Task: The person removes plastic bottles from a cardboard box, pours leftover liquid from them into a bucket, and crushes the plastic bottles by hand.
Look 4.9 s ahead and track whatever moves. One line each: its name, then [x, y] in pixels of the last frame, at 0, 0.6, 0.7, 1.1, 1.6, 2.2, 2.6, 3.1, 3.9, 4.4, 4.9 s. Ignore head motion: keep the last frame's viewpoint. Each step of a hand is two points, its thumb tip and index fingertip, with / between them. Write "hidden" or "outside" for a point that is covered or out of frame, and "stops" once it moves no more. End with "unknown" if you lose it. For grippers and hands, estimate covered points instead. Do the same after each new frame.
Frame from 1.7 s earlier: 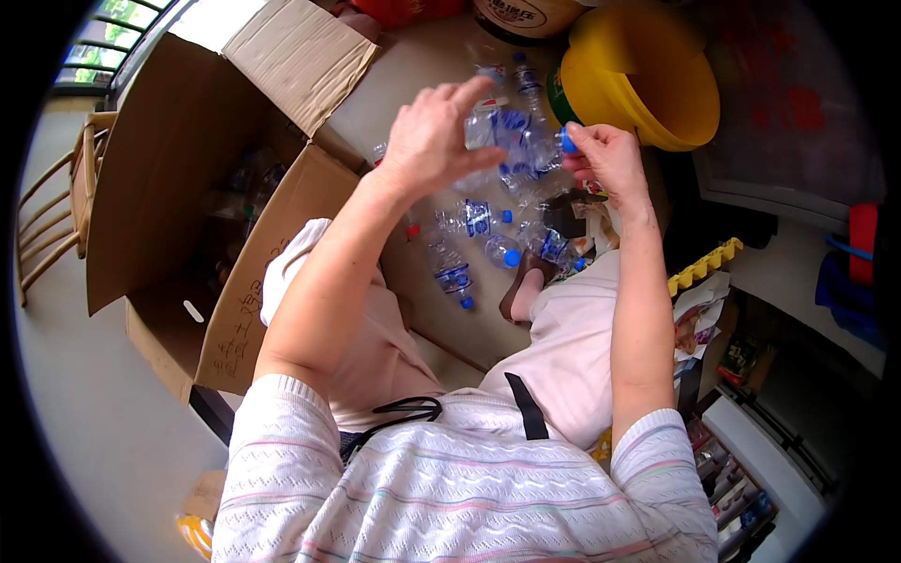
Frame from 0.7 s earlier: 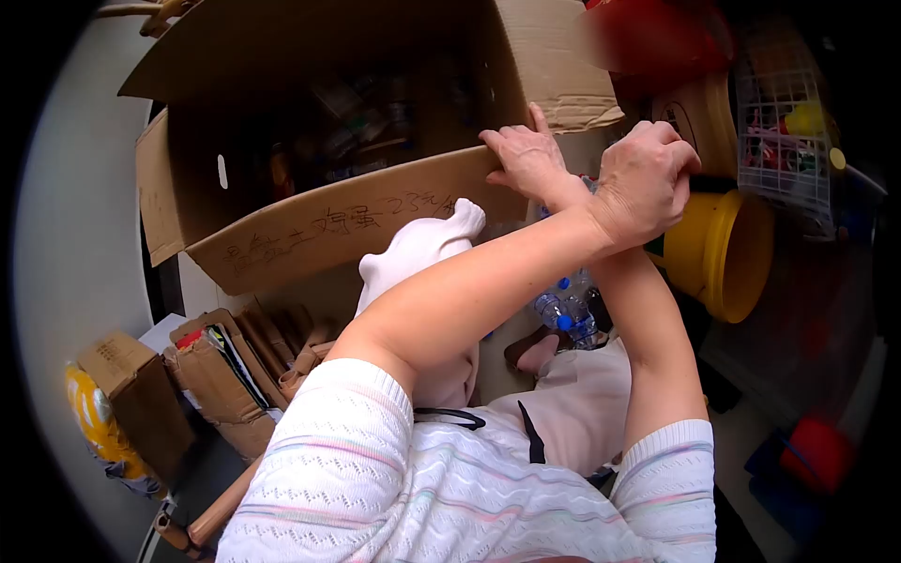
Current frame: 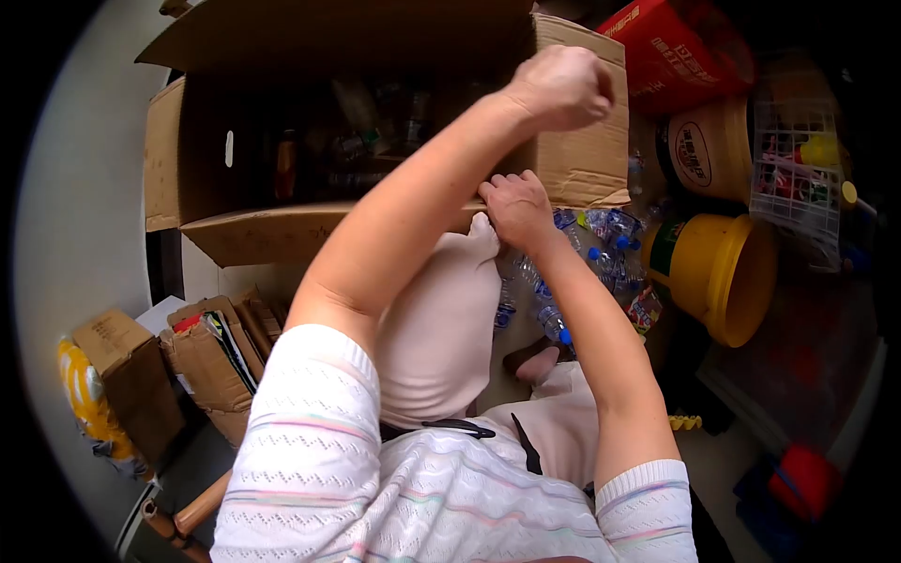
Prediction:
white-label bottle with green cap: [355, 106] [342, 106] [394, 102] [589, 108] [630, 197] stops
clear plastic bottle with blue label: hidden [485, 102] [485, 102] [485, 102] [485, 102] [503, 130] [758, 272] [732, 347] [707, 351] [717, 353] [704, 324]
blue bottle cap: hidden hidden hidden hidden hidden hidden [599, 190] [730, 315] [708, 331] hidden hidden
large open cardboard box: [366, 127] [391, 130] [389, 129] [392, 125] [394, 129] [419, 114] [415, 129] stops
left hand: [591, 104]/[593, 99] [378, 120]/[380, 110] [389, 114]/[385, 105] [583, 48]/[586, 63] [463, 140]/[469, 131] [485, 147]/[490, 136] [655, 242]/[669, 227] [700, 305]/[705, 266] [658, 349]/[671, 305] [713, 334]/[698, 317] [700, 303]/[688, 303]
right hand: [487, 205]/[488, 194] [487, 222]/[492, 202] [487, 223]/[492, 203] [486, 224]/[494, 201] [482, 226]/[491, 203] [482, 218]/[490, 205] [567, 260]/[581, 236] [691, 327]/[694, 307] [724, 324]/[710, 322] [727, 331]/[697, 304] [688, 322]/[679, 309]

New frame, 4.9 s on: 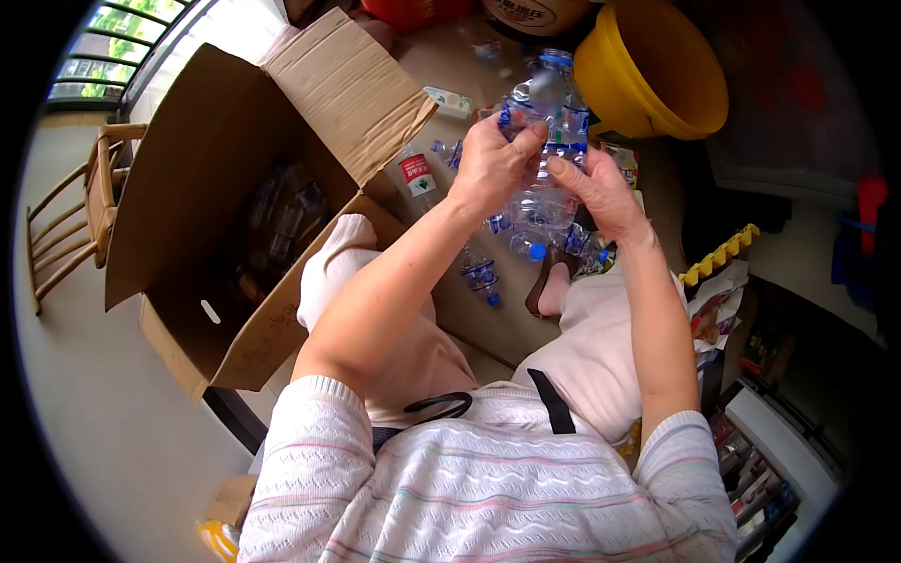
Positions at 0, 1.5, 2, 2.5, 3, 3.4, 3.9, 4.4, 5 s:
clear plastic bottle with blue label: [549, 148] [554, 169] [575, 213] [578, 203] [566, 194] [565, 183] [503, 120] stops
clear plastic bottle with blue label: hidden hidden hidden hidden hidden hidden hidden [258, 227] [287, 182]
blue bottle cap: hidden [623, 179] [632, 147] [627, 138] [625, 173] [613, 162] [491, 166] hidden hidden
large open cardboard box: [246, 218] [246, 218] [246, 218] [246, 218] [246, 218] [246, 218] [246, 218] [248, 255] [249, 240]
left hand: [551, 128]/[546, 139] [558, 156]/[556, 158] [577, 186]/[576, 194] [575, 177]/[572, 180] [555, 185]/[543, 160] [541, 178]/[547, 143] [550, 161]/[554, 136] [347, 74]/[341, 64] [296, 186]/[290, 180]
right hand: [556, 157]/[547, 152] [622, 146]/[604, 153] [644, 120]/[616, 128] [636, 124]/[615, 118] [632, 162]/[621, 151] [611, 140]/[612, 151] [539, 145]/[534, 125] [308, 200]/[322, 195] [303, 194]/[320, 194]

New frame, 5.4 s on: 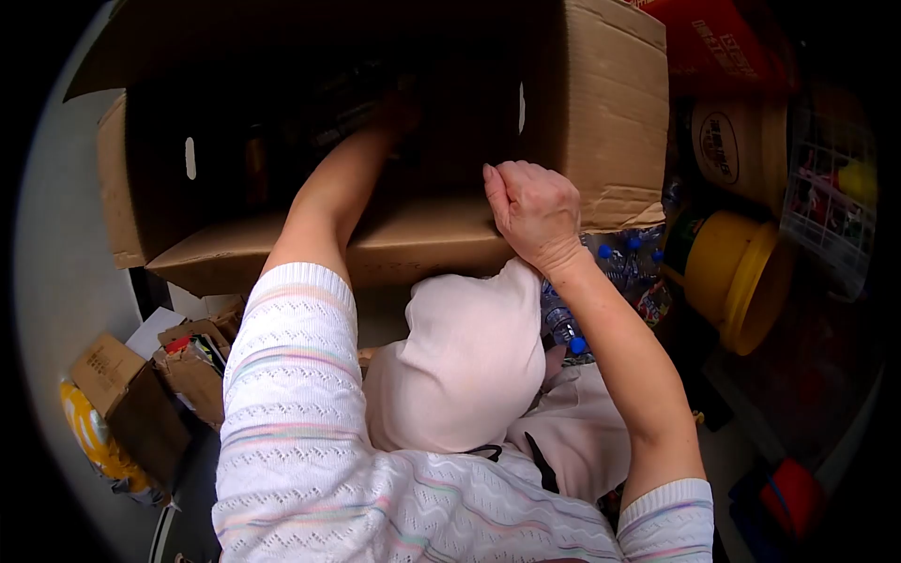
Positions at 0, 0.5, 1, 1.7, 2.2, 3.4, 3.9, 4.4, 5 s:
clear plastic bottle with blue label: [409, 77] [417, 63] [427, 45] [736, 401] [722, 375] [767, 385] [781, 384] [783, 361] [780, 359]
blue bottle cap: hidden hidden hidden [753, 384] [731, 372] hidden hidden [749, 351] [747, 349]
large open cardboard box: [352, 141] [358, 144] [360, 133] [338, 100] stops
left hand: [423, 116]/[415, 106] [429, 110]/[434, 92] [432, 90]/[418, 59] [701, 401]/[738, 349] [681, 383]/[710, 333] [745, 396]/[751, 338] [744, 361]/[739, 304] [716, 365]/[720, 319] [711, 364]/[710, 323]
right hand: [489, 171]/[508, 190] [489, 171]/[508, 191] [494, 163]/[510, 185] [768, 378]/[749, 367] [747, 354]/[731, 358] [727, 389]/[705, 356] [772, 373]/[758, 346] [770, 353]/[768, 336] [767, 352]/[765, 336]

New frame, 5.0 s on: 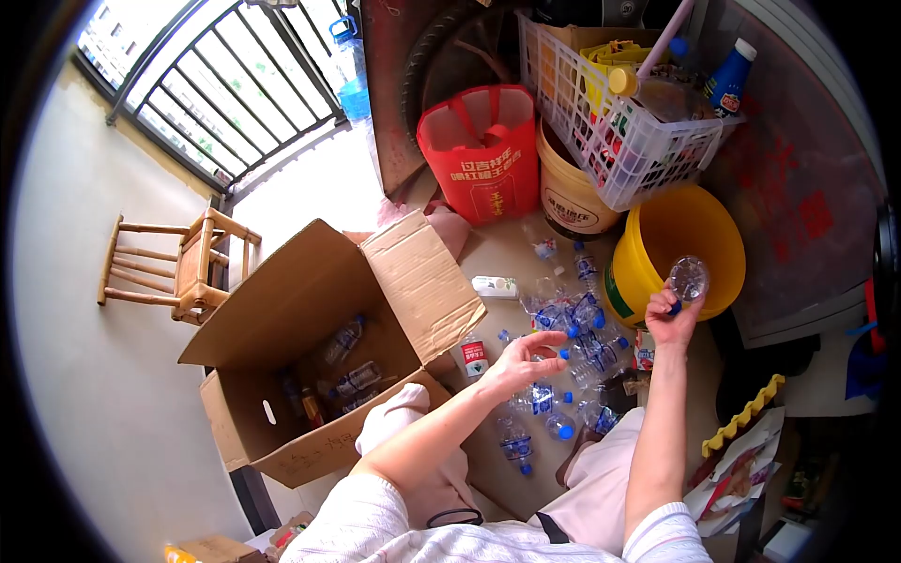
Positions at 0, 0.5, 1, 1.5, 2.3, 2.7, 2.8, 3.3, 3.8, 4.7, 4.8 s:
clear plastic bottle with blue label: [687, 279] [678, 279] [563, 317] [565, 323] [552, 373] [569, 364] [580, 377] [585, 387] [587, 393] [521, 326] [521, 326]
blue bottle cap: [674, 308] [672, 312] hidden hidden hidden hidden [633, 320] [608, 330] [618, 346] [517, 314] hidden
left hand: [566, 365]/[565, 339] [566, 368]/[566, 341] [548, 329]/[551, 313] [536, 331]/[535, 323] [555, 345]/[552, 333] [565, 365]/[562, 361] [570, 376]/[566, 374] [574, 381]/[578, 382] [574, 389]/[574, 388] [543, 348]/[540, 319] [524, 336]/[521, 313]
right hand: [703, 283]/[673, 281] [695, 278]/[666, 282] [561, 344]/[560, 347] [552, 344]/[551, 342] [561, 346]/[562, 355] [611, 316]/[600, 315] [635, 301]/[617, 300] [617, 314]/[596, 314] [623, 346]/[617, 332] [534, 349]/[532, 336] [483, 354]/[483, 348]

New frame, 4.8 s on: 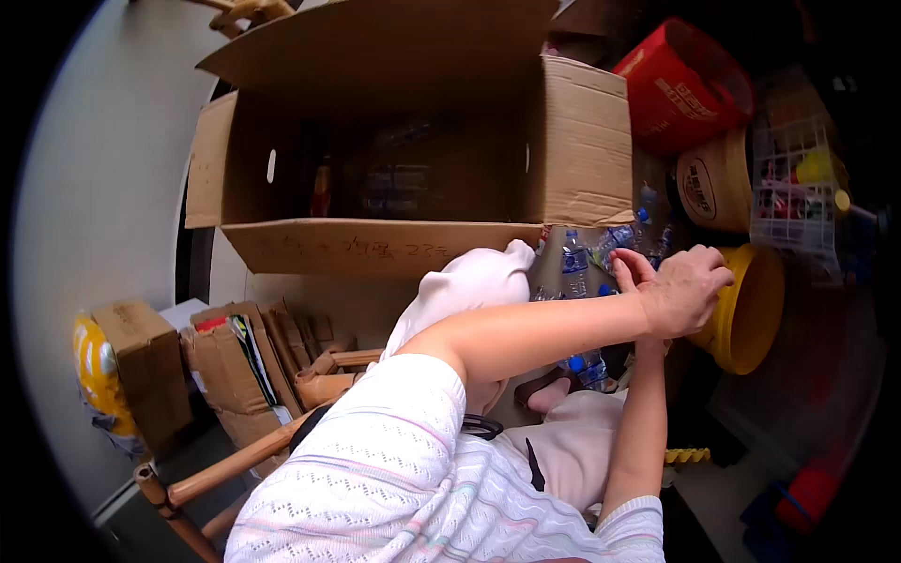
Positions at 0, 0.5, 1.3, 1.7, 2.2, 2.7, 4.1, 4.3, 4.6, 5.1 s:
clear plastic bottle with blue label: [398, 179] [398, 179] [419, 153] [432, 138] [578, 74] [746, 236] [707, 352] [711, 355] [716, 319] [758, 324]
blue bottle cap: hidden hidden hidden hidden [660, 93] [811, 270] [744, 374] [751, 376] [692, 372] [676, 347]
large open cardboard box: [394, 155] [381, 173] [405, 154] [411, 137] [400, 136] [397, 129] [535, 176] stops
left hand: [708, 298]/[724, 281] [670, 142]/[678, 142] [421, 170]/[421, 165] [445, 155]/[451, 131] [518, 53]/[532, 54] [699, 197]/[708, 198] [699, 312]/[686, 340] [702, 311]/[690, 342] [714, 285]/[705, 306] [757, 317]/[757, 278]
right hand: [614, 262]/[614, 254] [493, 201]/[503, 214] [494, 204]/[505, 215] [494, 202]/[505, 214] [495, 200]/[503, 211] [494, 203]/[503, 210] [754, 371]/[750, 363] [752, 380]/[758, 364] [692, 374]/[690, 362] [673, 360]/[668, 350]

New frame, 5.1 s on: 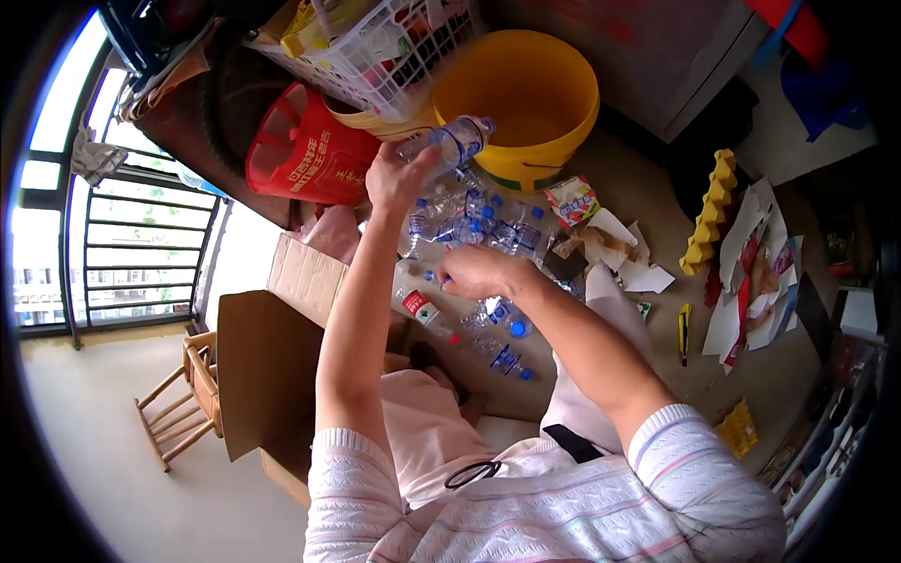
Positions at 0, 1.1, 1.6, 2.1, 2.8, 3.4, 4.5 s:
clear plastic bottle with blue label: [445, 146] [476, 120] [468, 109] [471, 135] [416, 233] [380, 311] [372, 291]
blue bottle cap: [442, 279] [444, 264] [446, 267] [441, 264] [453, 210] hidden hidden
left hand: [435, 152]/[403, 144] [482, 122]/[456, 89] [468, 137]/[458, 94] [463, 150]/[445, 107] [387, 267]/[427, 250] [364, 289]/[372, 281] [344, 272]/[368, 268]
right hand: [449, 289]/[450, 283] [449, 279]/[447, 269] [448, 279]/[447, 270] [442, 271]/[442, 272] [413, 210]/[426, 201] [368, 284]/[374, 286] [374, 309]/[381, 302]

